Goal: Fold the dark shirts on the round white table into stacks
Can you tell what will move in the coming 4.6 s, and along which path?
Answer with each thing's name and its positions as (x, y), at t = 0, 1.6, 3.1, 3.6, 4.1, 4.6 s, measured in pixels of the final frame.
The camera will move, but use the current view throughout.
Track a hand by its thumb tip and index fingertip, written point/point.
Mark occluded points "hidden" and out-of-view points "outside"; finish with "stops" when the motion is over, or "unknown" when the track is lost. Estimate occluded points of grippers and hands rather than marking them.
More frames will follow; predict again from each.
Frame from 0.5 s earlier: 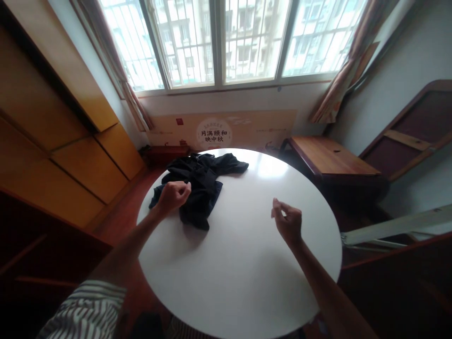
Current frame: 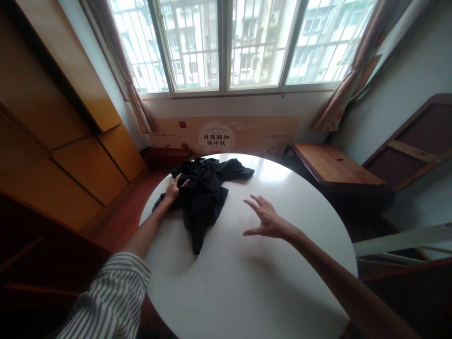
black polo shirt: (201, 205) (195, 207) (197, 194) (188, 221) (186, 199) (186, 195)
pile of dark shirts: (206, 179) (222, 212) (219, 201) (214, 194) (189, 174) (195, 172)
right hand: (243, 234)/(243, 201) (211, 180)/(215, 184) (213, 213)/(206, 191) (201, 245)/(206, 202) (201, 194)/(192, 173) (194, 215)/(198, 180)

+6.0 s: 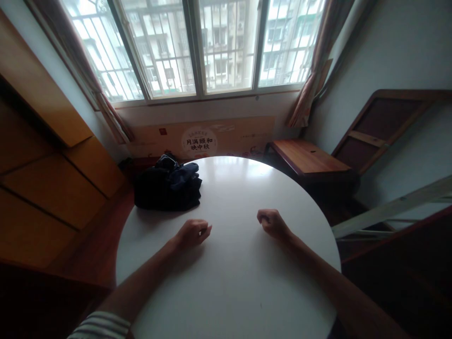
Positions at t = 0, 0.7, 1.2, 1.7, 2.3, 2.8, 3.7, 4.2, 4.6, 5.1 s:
black polo shirt: (155, 191) (155, 191) (155, 191) (155, 191) (155, 191) (155, 191) hidden hidden (219, 245) (224, 231)
left hand: (210, 226)/(200, 236) (206, 218)/(194, 230) (210, 223)/(215, 210) (217, 233)/(213, 203) (219, 244)/(214, 211) (219, 241)/(215, 212) unknown
right hand: (263, 219)/(261, 223) (260, 226)/(258, 230) (261, 225)/(260, 229) (239, 237)/(238, 207) (238, 247)/(236, 209) (237, 242)/(235, 212) (248, 222)/(254, 231) unknown

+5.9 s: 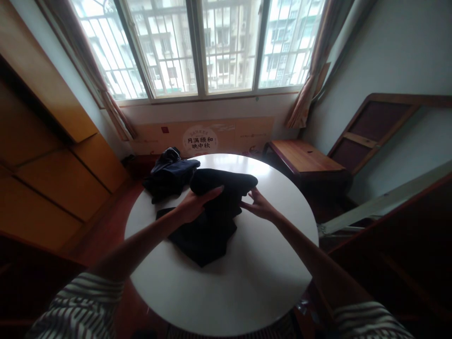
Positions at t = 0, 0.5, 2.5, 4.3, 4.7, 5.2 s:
black polo shirt: (212, 215) (215, 215) (212, 184) (241, 223) (239, 222) (245, 219)
left hand: (220, 191)/(221, 185) (194, 189)/(196, 191) (212, 183)/(209, 181) (190, 182)/(189, 186) (191, 179)/(189, 182) (222, 183)/(216, 177)
right hand: (238, 204)/(238, 187) (254, 209)/(258, 214) unknown

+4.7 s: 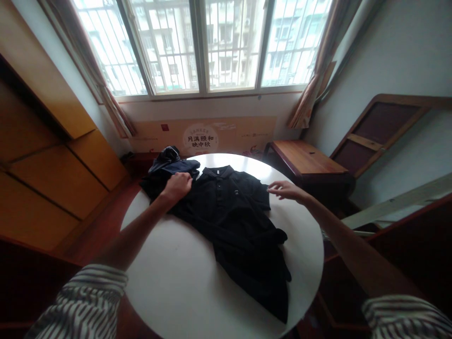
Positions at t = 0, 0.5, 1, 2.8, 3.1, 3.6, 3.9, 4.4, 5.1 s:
black polo shirt: (239, 226) (245, 222) (242, 213) (237, 243) (235, 236) (235, 235) (239, 235) (239, 236) (236, 227)
left hand: (190, 180)/(188, 182) (222, 185)/(216, 178) (237, 232)/(245, 215) unknown
right hand: (264, 191)/(268, 191) (262, 168)/(265, 167) (267, 223)/(263, 211) (257, 182)/(256, 181) (254, 178)/(255, 173) (273, 174)/(278, 175) (286, 170)/(291, 174) (240, 172)/(244, 169) (239, 168)/(238, 159)

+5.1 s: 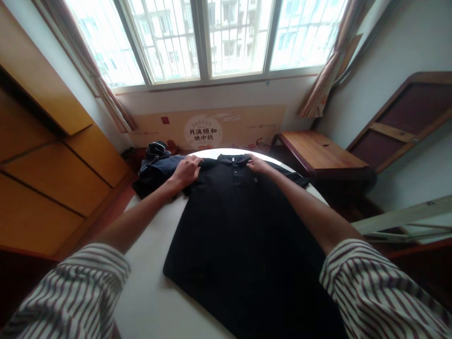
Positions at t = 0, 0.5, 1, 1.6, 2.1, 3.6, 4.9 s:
black polo shirt: (244, 235) (246, 237) (243, 244) (243, 249) (245, 243) (241, 244) (235, 244)
left hand: (202, 171)/(204, 166) (187, 294)/(197, 274) (160, 335)/outside (221, 222)/(225, 223) (229, 223)/(231, 210) (229, 223)/(230, 210) (189, 187)/(182, 181)
right hand: (246, 166)/(245, 155) outside/(268, 296) outside (302, 181)/(300, 184) (296, 164)/(297, 164) (297, 200)/(294, 195) (263, 195)/(266, 183)

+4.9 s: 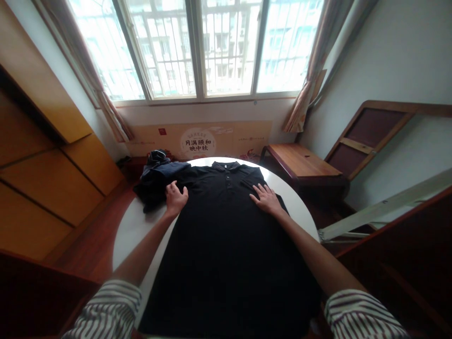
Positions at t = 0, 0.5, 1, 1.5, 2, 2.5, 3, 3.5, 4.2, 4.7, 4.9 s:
black polo shirt: (227, 240) (229, 241) (231, 240) (228, 238) (229, 239) (230, 241) (231, 236) (229, 229) (230, 227) (230, 231) (230, 231)
left hand: (187, 188)/(180, 183) (186, 173)/(181, 172) (211, 179)/(210, 183) (199, 168)/(196, 168) (209, 175)/(207, 170) (216, 185)/(213, 178) (205, 172)/(206, 169) (206, 170)/(205, 167) (208, 167)/(212, 163) (212, 218)/(213, 203) (203, 241)/(206, 219)

